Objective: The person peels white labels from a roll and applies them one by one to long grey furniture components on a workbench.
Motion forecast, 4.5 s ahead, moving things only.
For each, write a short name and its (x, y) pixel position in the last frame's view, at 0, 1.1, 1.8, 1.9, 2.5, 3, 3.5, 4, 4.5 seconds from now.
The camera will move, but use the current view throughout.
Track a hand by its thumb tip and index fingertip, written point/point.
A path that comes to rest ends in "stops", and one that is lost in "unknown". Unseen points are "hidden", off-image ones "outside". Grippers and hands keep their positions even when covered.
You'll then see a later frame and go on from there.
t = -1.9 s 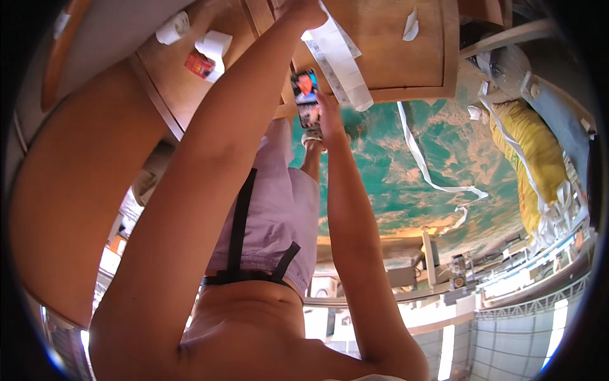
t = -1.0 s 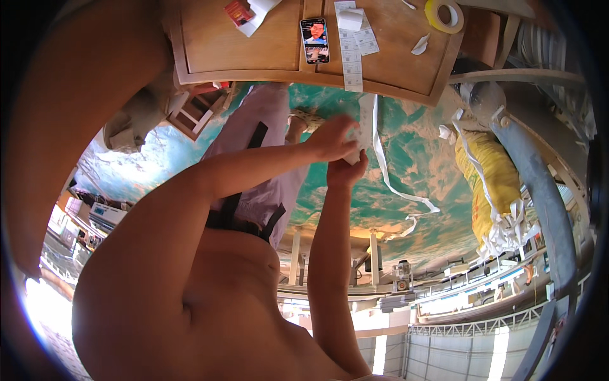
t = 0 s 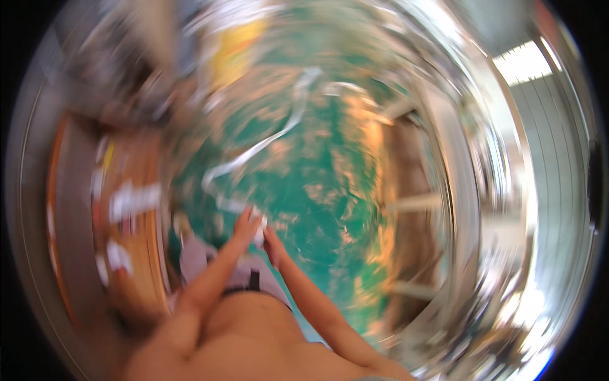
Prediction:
roll of white labels: (259, 229) (427, 248) (454, 272) (451, 274) (444, 274) (441, 251) (422, 226) (407, 198) (390, 144)
white label: hidden hidden hidden hidden hidden (454, 242) (438, 222) (432, 146) (424, 130)
left hand: (259, 218)/(255, 211) (414, 243)/(422, 238) (452, 272)/(451, 273) (452, 273)/(451, 274) (448, 273)/(445, 274) (442, 249)/(441, 247) (420, 221)/(420, 221) (406, 191)/(402, 192) (388, 136)/(387, 138)
right hand: (265, 231)/(259, 224) (446, 255)/(445, 253) (470, 278)/(470, 275) (465, 280)/(462, 278) (454, 276)/(456, 274) (454, 243)/(453, 242) (439, 220)/(434, 215) (433, 148)/(429, 147) (425, 132)/(421, 131)

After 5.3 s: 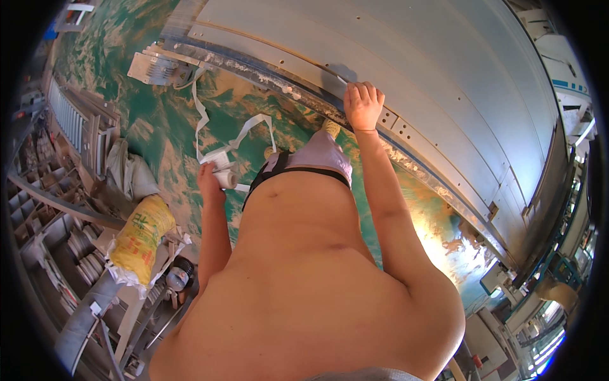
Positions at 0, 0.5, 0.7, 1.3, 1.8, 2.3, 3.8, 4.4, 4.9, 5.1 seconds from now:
roll of white labels: (222, 170) (223, 165) (227, 173) (238, 153) (285, 155) (351, 179) (394, 208) (394, 226) (362, 234) (372, 241)
long narrow grey boards: (381, 114) (381, 114) (381, 114) (381, 114) (381, 114) (381, 114) (381, 114) (381, 114) (416, 141) (422, 142)
left hand: (212, 163)/(211, 161) (215, 160)/(216, 159) (216, 166)/(217, 165) (227, 142)/(230, 138) (289, 150)/(294, 138) (345, 175)/(349, 170) (395, 202)/(396, 188) (392, 229)/(393, 224) (363, 228)/(361, 221) (371, 240)/(368, 234)
right hand: (350, 90)/(352, 86) (347, 94)/(347, 89) (346, 93)/(344, 90) (334, 109)/(342, 91) (303, 149)/(310, 120) (374, 161)/(373, 158) (431, 175)/(435, 168) (429, 227)/(430, 217) (466, 200)/(473, 192) (471, 200)/(477, 191)

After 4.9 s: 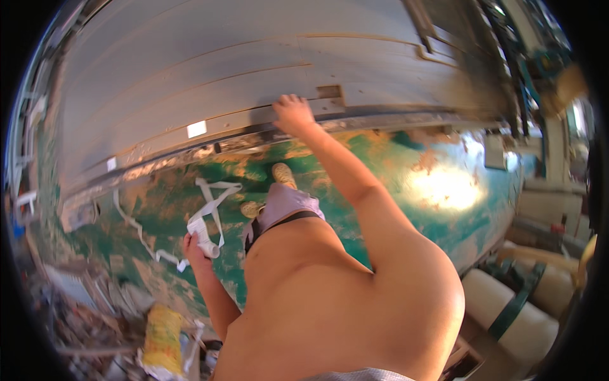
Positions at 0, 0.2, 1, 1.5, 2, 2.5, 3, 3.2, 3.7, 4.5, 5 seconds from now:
roll of white labels: (204, 238) (212, 240) (240, 277) (203, 284) (166, 279) (142, 278) (118, 278) (97, 271) (64, 245) (42, 244) (37, 252)
long narrow grey boards: (207, 127) (212, 122) (182, 115) (148, 118) (111, 147) (99, 153) (90, 142) (76, 149) (56, 203) (46, 236) (44, 250)
white label: (197, 129) (197, 129) (158, 137) (124, 147) (86, 167) (66, 180) hidden hidden hidden hidden (36, 259)
left hand: (195, 233)/(193, 229) (206, 239)/(203, 235) (240, 284)/(237, 282) (201, 290)/(200, 288) (163, 283)/(164, 281) (140, 282)/(141, 280) (117, 281)/(119, 281) (95, 273)/(97, 274) (59, 240)/(62, 240) (38, 240)/(40, 238) (36, 253)/(37, 252)
right hand: (277, 123)/(279, 107) (288, 117)/(282, 102) (240, 106)/(235, 93) (196, 124)/(193, 110) (100, 169)/(95, 155) (74, 179)/(66, 171) (77, 169)/(67, 164) (65, 177)/(56, 173) (45, 226)/(41, 224) (38, 248)/(37, 246) (32, 238)/(32, 237)

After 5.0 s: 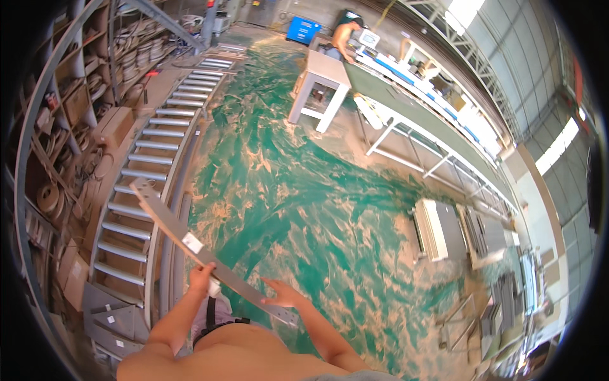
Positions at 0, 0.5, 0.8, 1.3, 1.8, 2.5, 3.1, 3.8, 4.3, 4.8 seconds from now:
roll of white labels: (213, 286) (221, 172) (246, 127) (241, 100) (260, 68) (244, 59) (245, 59) (258, 46) (260, 54) (269, 65)
long narrow grey boards: (209, 261) (231, 161) (251, 117) (238, 92) (263, 65) (273, 60) (245, 44) (225, 55) hidden hidden
white label: (192, 243) (207, 142) (240, 104) (226, 87) (258, 61) (268, 57) (238, 42) (217, 53) hidden hidden
left hand: (212, 264)/(213, 265) (222, 155)/(224, 158) (249, 116)/(250, 119) (237, 91)/(238, 96) (263, 63)/(262, 67) (241, 58)/(241, 58) (242, 58)/(243, 60) (257, 46)/(257, 47) (260, 54)/(259, 56) (269, 66)/(269, 68)
right hand: (265, 301)/(264, 277) (272, 191)/(273, 180) (280, 149)/(283, 144) (274, 99)/(271, 96) (282, 78)/(284, 77) (281, 62)/(283, 64) (257, 45)/(258, 45) (243, 56)/(243, 55) (239, 49)/(237, 50) (241, 60)/(240, 61)

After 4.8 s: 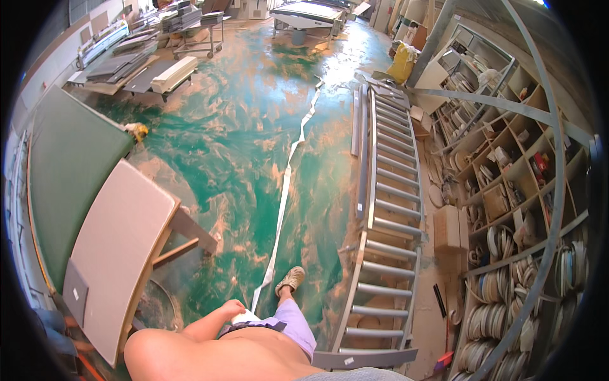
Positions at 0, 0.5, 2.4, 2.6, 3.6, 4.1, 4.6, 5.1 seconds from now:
roll of white labels: (245, 317) (256, 209) (285, 24) (284, 19) (279, 16) (269, 13) (268, 8) (274, 8)
left hand: (246, 312)/(245, 310) (254, 208)/(253, 205) (282, 24)/(283, 24) (281, 19)/(281, 20) (280, 15)/(282, 16) (268, 12)/(268, 12) (266, 8)/(266, 8) (272, 8)/(272, 8)
right hand: (314, 368)/(314, 368) (355, 192)/(359, 191) (293, 20)/(290, 21) (289, 14)/(287, 15) (282, 15)/(282, 16) (280, 7)/(280, 9) stops

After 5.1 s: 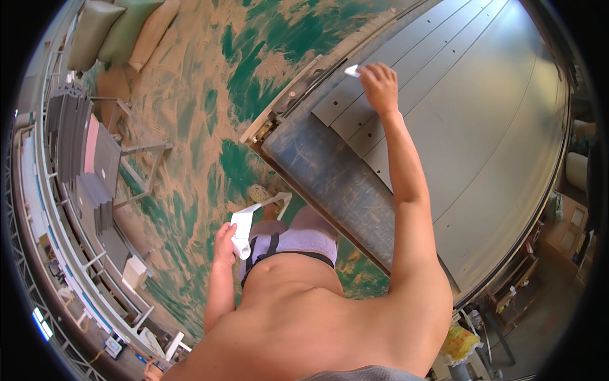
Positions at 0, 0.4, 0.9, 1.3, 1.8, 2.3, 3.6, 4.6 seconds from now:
roll of white labels: (242, 234) (241, 213) (247, 220) (252, 213) (247, 205) (257, 193) (259, 200) (284, 219)
white label: (353, 70) (348, 88) stops
white label: hidden hidden hidden (350, 101) (366, 107) stops
left hand: (235, 224)/(238, 225) (236, 201)/(240, 201) (250, 213)/(255, 206) (250, 207)/(253, 202) (244, 197)/(247, 190) (252, 197)/(257, 190) (252, 197)/(258, 187) (281, 213)/(283, 207)
right hand: (364, 77)/(362, 69) (322, 122)/(332, 105) (258, 207)/(258, 199) (365, 96)/(362, 92) (345, 129)/(363, 108) (268, 175)/(269, 158) (313, 161)/(318, 151) (340, 223)/(341, 211)

